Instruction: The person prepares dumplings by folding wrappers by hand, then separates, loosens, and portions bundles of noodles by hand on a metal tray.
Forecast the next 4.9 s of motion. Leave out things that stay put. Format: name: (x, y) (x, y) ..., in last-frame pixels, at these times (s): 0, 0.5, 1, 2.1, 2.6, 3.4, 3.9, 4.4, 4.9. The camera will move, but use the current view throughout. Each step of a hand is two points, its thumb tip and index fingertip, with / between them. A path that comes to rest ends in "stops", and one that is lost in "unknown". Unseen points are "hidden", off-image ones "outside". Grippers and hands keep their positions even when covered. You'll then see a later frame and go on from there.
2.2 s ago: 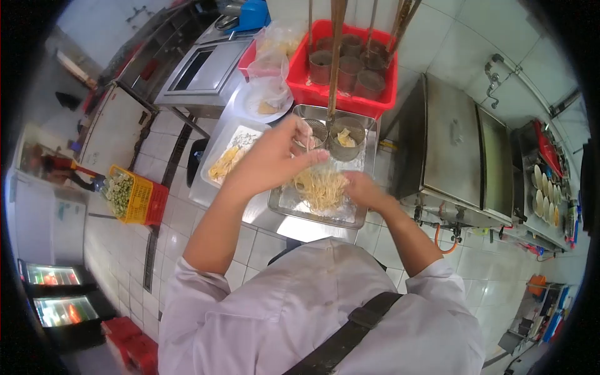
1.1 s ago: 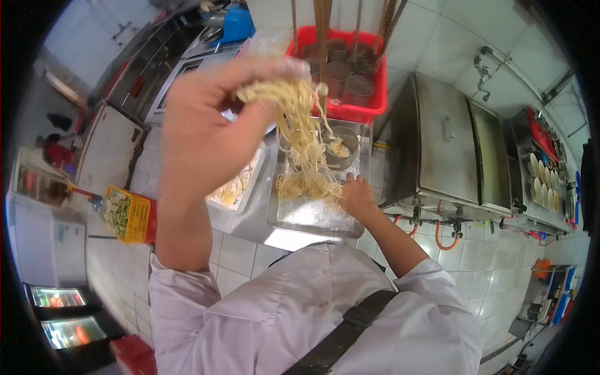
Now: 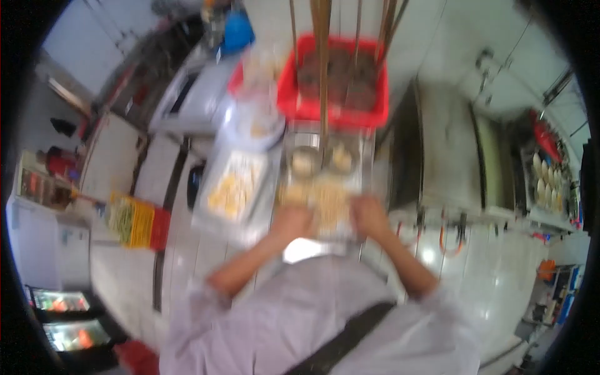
bundle of yellow noodles: (330, 202) (338, 203) (326, 188) (331, 209) (338, 167) (338, 152) (342, 154) stops
bundle of yellow noodles: (293, 195) (293, 195) (293, 195) (293, 195) (301, 191) (307, 207) (288, 198) (316, 192) (332, 189)
left hand: (312, 217)/(309, 211) (322, 211)/(330, 195) (326, 187)/(319, 172) (304, 190)/(304, 165) (303, 211)/(309, 188) (312, 204)/(314, 193) (288, 188)/(295, 180) (316, 194)/(316, 179) (326, 184)/(333, 167)
right hand: (355, 195)/(351, 187) (356, 185)/(363, 181) (329, 202)/(329, 189) (341, 218)/(340, 184) (339, 172)/(338, 152) (329, 158)/(342, 133) (320, 181)/(327, 161) (326, 190)/(319, 179) (337, 191)/(334, 170)

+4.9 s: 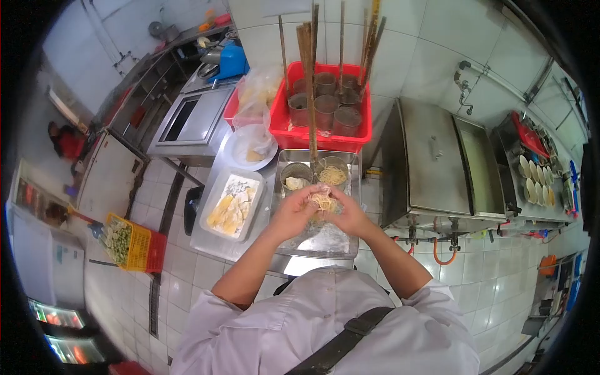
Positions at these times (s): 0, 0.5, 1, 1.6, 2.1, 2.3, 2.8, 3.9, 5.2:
bundle of yellow noodles: (322, 202) (321, 188) (315, 197) (304, 214) (314, 224) (319, 209) (321, 217) (314, 226) (310, 190)
left hand: (317, 201)/(322, 184) (315, 205)/(316, 191) (308, 188)/(315, 176) (294, 203)/(297, 189) (305, 237)/(308, 223) (305, 213)/(310, 201) (306, 229)/(317, 205) (301, 220)/(301, 210) (291, 196)/(297, 187)
right hand: (327, 206)/(323, 188) (318, 167)/(311, 164) (334, 198)/(339, 177) (335, 197)/(326, 187) (321, 229)/(319, 219) (325, 212)/(321, 202) (298, 231)/(296, 212) (318, 229)/(312, 216) (339, 181)/(334, 169)

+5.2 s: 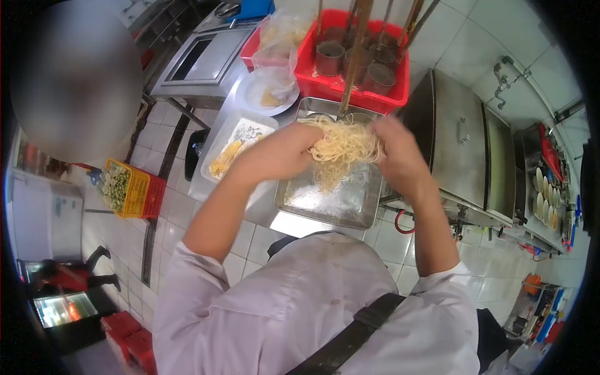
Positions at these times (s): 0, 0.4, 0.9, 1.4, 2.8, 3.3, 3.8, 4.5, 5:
bundle of yellow noodles: (341, 148) (341, 149) (329, 123) (337, 168) (325, 167) (329, 181) (334, 183) (329, 178) (338, 157)
left hand: (318, 151)/(325, 142) (349, 142)/(335, 128) (356, 68)/(347, 41) (338, 167)/(334, 152) (299, 173)/(302, 139) (309, 180)/(317, 159) (323, 189)/(329, 177) (312, 181)/(315, 173) (311, 169)/(316, 141)
right hand: (375, 143)/(373, 129) (341, 165)/(343, 159) (337, 168)/(339, 162) (354, 144)/(343, 132) (346, 170)/(340, 163) (356, 169)/(347, 144) (344, 187)/(341, 174) (337, 184)/(338, 169) (372, 158)/(367, 144)

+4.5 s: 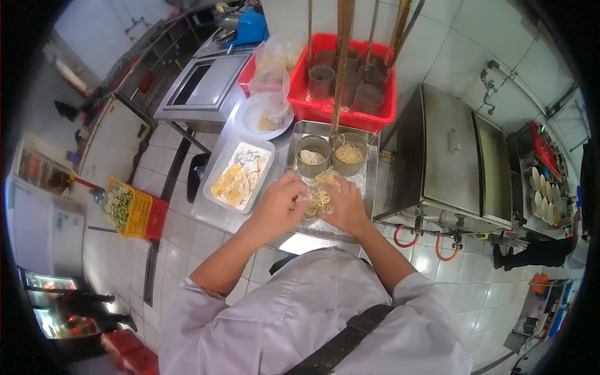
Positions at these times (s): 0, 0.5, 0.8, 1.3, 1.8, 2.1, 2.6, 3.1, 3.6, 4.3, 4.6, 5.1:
bundle of yellow noodles: (321, 195) (326, 175) (327, 194) (321, 208) (306, 170) (313, 179) (321, 200) (306, 161) (330, 184) (328, 178) (320, 200) (329, 202)
left hand: (304, 198)/(306, 190) (302, 187)/(306, 162) (309, 204)/(313, 191) (306, 242)/(305, 235) (271, 135)/(285, 125) (297, 158)/(310, 141) (314, 207)/(311, 194) (304, 148)/(297, 122) (329, 178)/(324, 153) (316, 154)/(317, 144) (300, 158)/(301, 155) (287, 161)/(306, 142)
right hand: (329, 201)/(330, 187) (357, 174)/(351, 160) (331, 183)/(330, 171) (331, 250)/(332, 244) (344, 203)/(343, 197) (339, 198)/(334, 195) (331, 189)/(328, 179) (337, 209)/(337, 196) (335, 188)/(335, 165) (347, 158)/(357, 132) (349, 166)/(355, 153) (344, 191)/(341, 189)

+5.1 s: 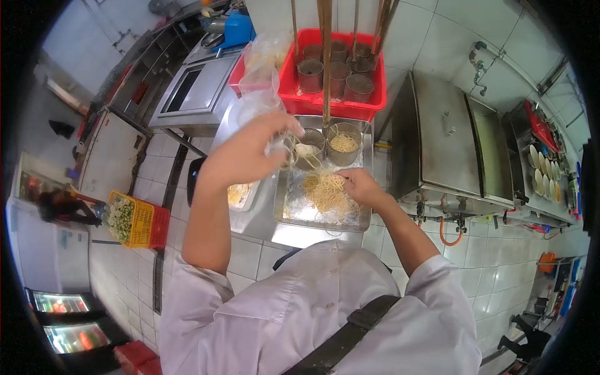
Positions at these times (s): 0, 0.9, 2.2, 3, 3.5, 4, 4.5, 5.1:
bundle of yellow noodles: (327, 190) (318, 177) (320, 180) (323, 186) (325, 198) (312, 209) (308, 213) (318, 207)
left hand: (280, 150)/(298, 130) (287, 132)/(292, 128) (289, 140)/(291, 132) (318, 194)/(320, 177) (308, 183)/(299, 165) (294, 194)/(287, 177) (298, 233)/(299, 237) (291, 219)/(284, 212)
right hand: (342, 180)/(339, 178) (338, 149)/(339, 144) (347, 143)/(354, 131) (335, 173)/(328, 164) (323, 207)/(321, 195) (309, 226)/(305, 213) (324, 236)/(316, 218) (320, 226)/(321, 217)

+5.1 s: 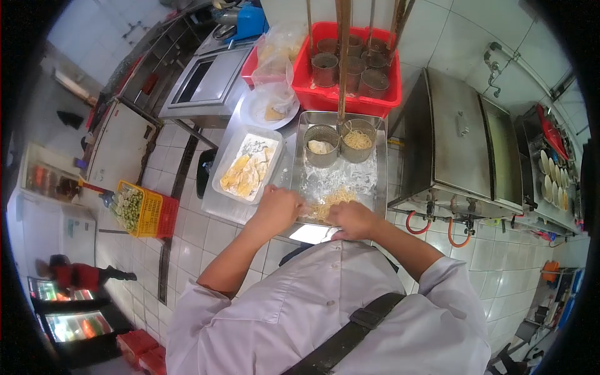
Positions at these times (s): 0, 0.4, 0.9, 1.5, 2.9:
bundle of yellow noodles: (330, 203) (341, 211) (340, 207) (330, 204) (342, 204)
left hand: (302, 214)/(296, 207) (339, 225)/(336, 206) (324, 209)/(317, 188) (312, 195)/(314, 182) (307, 178)/(299, 175)
right hand: (331, 222)/(333, 214) (346, 218)/(340, 210) (358, 246)/(356, 239) (347, 183)/(350, 170) (348, 208)/(338, 197)

